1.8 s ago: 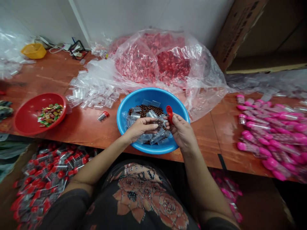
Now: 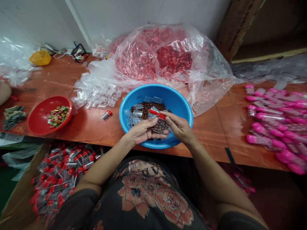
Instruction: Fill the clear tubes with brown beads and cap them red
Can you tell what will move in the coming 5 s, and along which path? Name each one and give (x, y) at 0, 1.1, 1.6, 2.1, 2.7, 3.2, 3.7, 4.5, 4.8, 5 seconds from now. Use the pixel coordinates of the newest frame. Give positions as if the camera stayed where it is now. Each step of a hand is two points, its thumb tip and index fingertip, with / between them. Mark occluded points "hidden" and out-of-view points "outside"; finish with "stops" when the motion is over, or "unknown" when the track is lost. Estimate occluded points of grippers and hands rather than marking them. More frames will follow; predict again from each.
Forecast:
clear bead tube: (159, 126) (155, 129) (155, 129) (154, 131) (110, 112) (111, 116) stops
red plastic cap: (159, 115) (155, 120) (155, 119) (154, 123) (112, 108) (114, 112) stops
clear bead tube: hidden hidden hidden hidden hidden hidden (151, 109) (154, 106) (155, 106) (159, 103)
red plastic cap: hidden hidden hidden hidden hidden hidden hidden (197, 111) (205, 114) (208, 114)
left hand: (159, 119)/(166, 121) (149, 108)/(164, 118) (153, 112)/(164, 114) (152, 115)/(157, 112) (121, 105)/(119, 106) (140, 106)/(139, 106) (152, 111)/(151, 112) (158, 107)/(155, 107) (159, 107)/(157, 105) (159, 106)/(157, 104)
right hand: (166, 119)/(158, 112) (154, 134)/(153, 114) (153, 132)/(159, 111) (151, 135)/(152, 117) (178, 116)/(190, 98) (190, 106)/(190, 102) unknown

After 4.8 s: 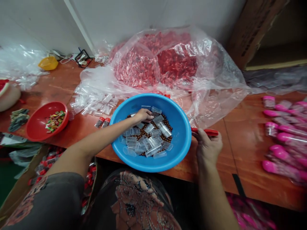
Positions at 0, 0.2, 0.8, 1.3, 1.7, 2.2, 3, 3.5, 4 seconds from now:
clear bead tube: (152, 116) (154, 115) (142, 127) (141, 134) (142, 138) (142, 139) (143, 148) (143, 149) (138, 153)
red plastic cap: (206, 132) (209, 133) (180, 129) (157, 126) (149, 129) (143, 133) (141, 138) (145, 139) (139, 142)
left hand: (155, 118)/(153, 115) (154, 118)/(152, 115) (146, 136)/(148, 125) (146, 142)/(150, 133) (147, 146)/(152, 136) (149, 148)/(154, 140) (146, 140)/(155, 145) (141, 136)/(152, 129) (141, 133)/(155, 133)
right hand: (199, 129)/(206, 130) (204, 129)/(214, 128) (178, 134)/(183, 124) (163, 126)/(161, 120) (153, 137)/(157, 124) (154, 144)/(153, 130) (141, 158)/(152, 136) (142, 153)/(143, 139) (142, 157)/(144, 143)

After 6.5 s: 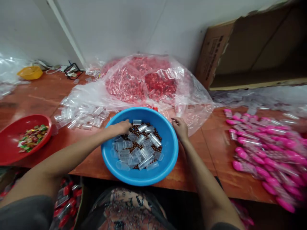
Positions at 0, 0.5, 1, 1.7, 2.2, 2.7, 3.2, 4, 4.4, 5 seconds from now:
clear bead tube: hidden (130, 130) (142, 128) (136, 132) (147, 130) (148, 129) (137, 144) (139, 155) (143, 154) (137, 154)
red plastic cap: hidden hidden hidden (175, 118) (193, 135) (193, 144) (164, 139) (156, 146) (153, 143) (140, 145)
left hand: (129, 132)/(130, 130) (130, 133)/(130, 131) (143, 132)/(144, 131) (138, 135)/(139, 133) (150, 133)/(148, 131) (148, 134)/(146, 129) (140, 151)/(143, 141) (140, 164)/(145, 153) (144, 162)/(147, 151) (144, 160)/(144, 150)
right hand: (173, 120)/(170, 118) (154, 118)/(154, 113) (162, 121)/(164, 119) (175, 123)/(175, 119) (189, 139)/(191, 136) (188, 146)/(187, 143) (161, 146)/(161, 141) (153, 153)/(151, 148) (152, 152)/(152, 142) (140, 162)/(142, 144)

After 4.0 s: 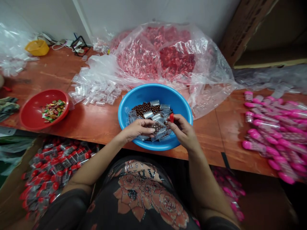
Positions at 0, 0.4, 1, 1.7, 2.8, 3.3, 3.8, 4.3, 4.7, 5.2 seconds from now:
clear bead tube: (154, 125) (158, 125) (154, 124) (149, 135) (123, 121) (102, 118) stops
red plastic cap: (172, 118) (169, 115) (156, 117) (149, 126) (121, 114) (106, 114) stops
clear bead tube: hidden hidden hidden hidden hidden hidden hidden (141, 110) (151, 111) (159, 108)
left hand: (157, 132)/(159, 125) (159, 131)/(162, 123) (160, 129)/(159, 122) (151, 114)/(159, 121) (121, 104)/(125, 104) (107, 99)/(108, 102) (145, 113)/(149, 115) (143, 113)/(139, 110) (152, 113)/(151, 111) (160, 112)/(158, 110)
right hand: (169, 123)/(167, 119) (168, 123)/(167, 114) (154, 132)/(160, 114) (149, 140)/(154, 124) (159, 133)/(168, 112) unknown

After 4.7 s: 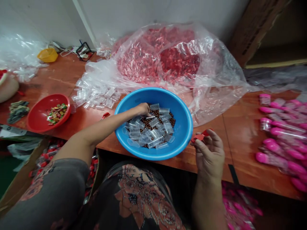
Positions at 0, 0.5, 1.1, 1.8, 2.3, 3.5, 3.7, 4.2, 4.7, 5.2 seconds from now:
red plastic cap: (106, 116) (106, 116) (106, 116) (106, 116) (106, 116) (106, 116) (106, 116) (106, 116) (106, 116) (104, 124)
clear bead tube: (150, 115) (158, 113) (156, 113) (144, 129) (145, 130) (149, 140) (150, 141) (146, 145) (122, 139) (107, 134)
red plastic cap: (201, 136) (203, 138) (190, 129) (152, 126) (152, 126) (152, 132) (152, 133) (147, 137) (103, 116) (103, 121)
left hand: (151, 117)/(150, 116) (159, 117)/(157, 115) (155, 120)/(159, 114) (148, 135)/(152, 126) (148, 135)/(152, 125) (143, 119)/(160, 126) (149, 121)/(160, 128) (144, 125)/(153, 124) (105, 116)/(104, 112) (110, 126)/(104, 116)
right hand: (195, 140)/(208, 131) (193, 140)/(214, 129) (187, 130)/(192, 125) (158, 131)/(154, 123) (153, 137)/(151, 123) (144, 145)/(151, 123) (143, 145)/(150, 124) (140, 151)/(144, 129) (182, 130)/(196, 117) (127, 159)/(115, 152)

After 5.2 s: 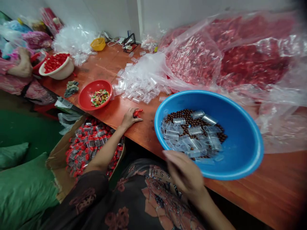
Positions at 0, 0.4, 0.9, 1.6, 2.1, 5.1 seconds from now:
clear bead tube: hidden hidden (130, 129) (130, 140) hidden hidden
red plastic cap: (137, 116) (129, 121) (120, 125) (119, 135) hidden hidden
clear bead tube: (142, 127) (132, 122) (127, 127) (130, 135) hidden hidden
red plastic cap: (137, 112) (133, 118) (127, 123) (129, 128) (104, 131) hidden
left hand: (142, 119)/(138, 109) (139, 126)/(135, 115) (134, 127)/(130, 120) (132, 128)/(134, 126) (107, 129)/(108, 127) (211, 121)/(206, 117)
right hand: (169, 161)/(168, 151) (136, 134)/(139, 115) (131, 134)/(133, 122) (129, 143)/(134, 130) (133, 150)/(132, 134) (255, 124)/(252, 118)

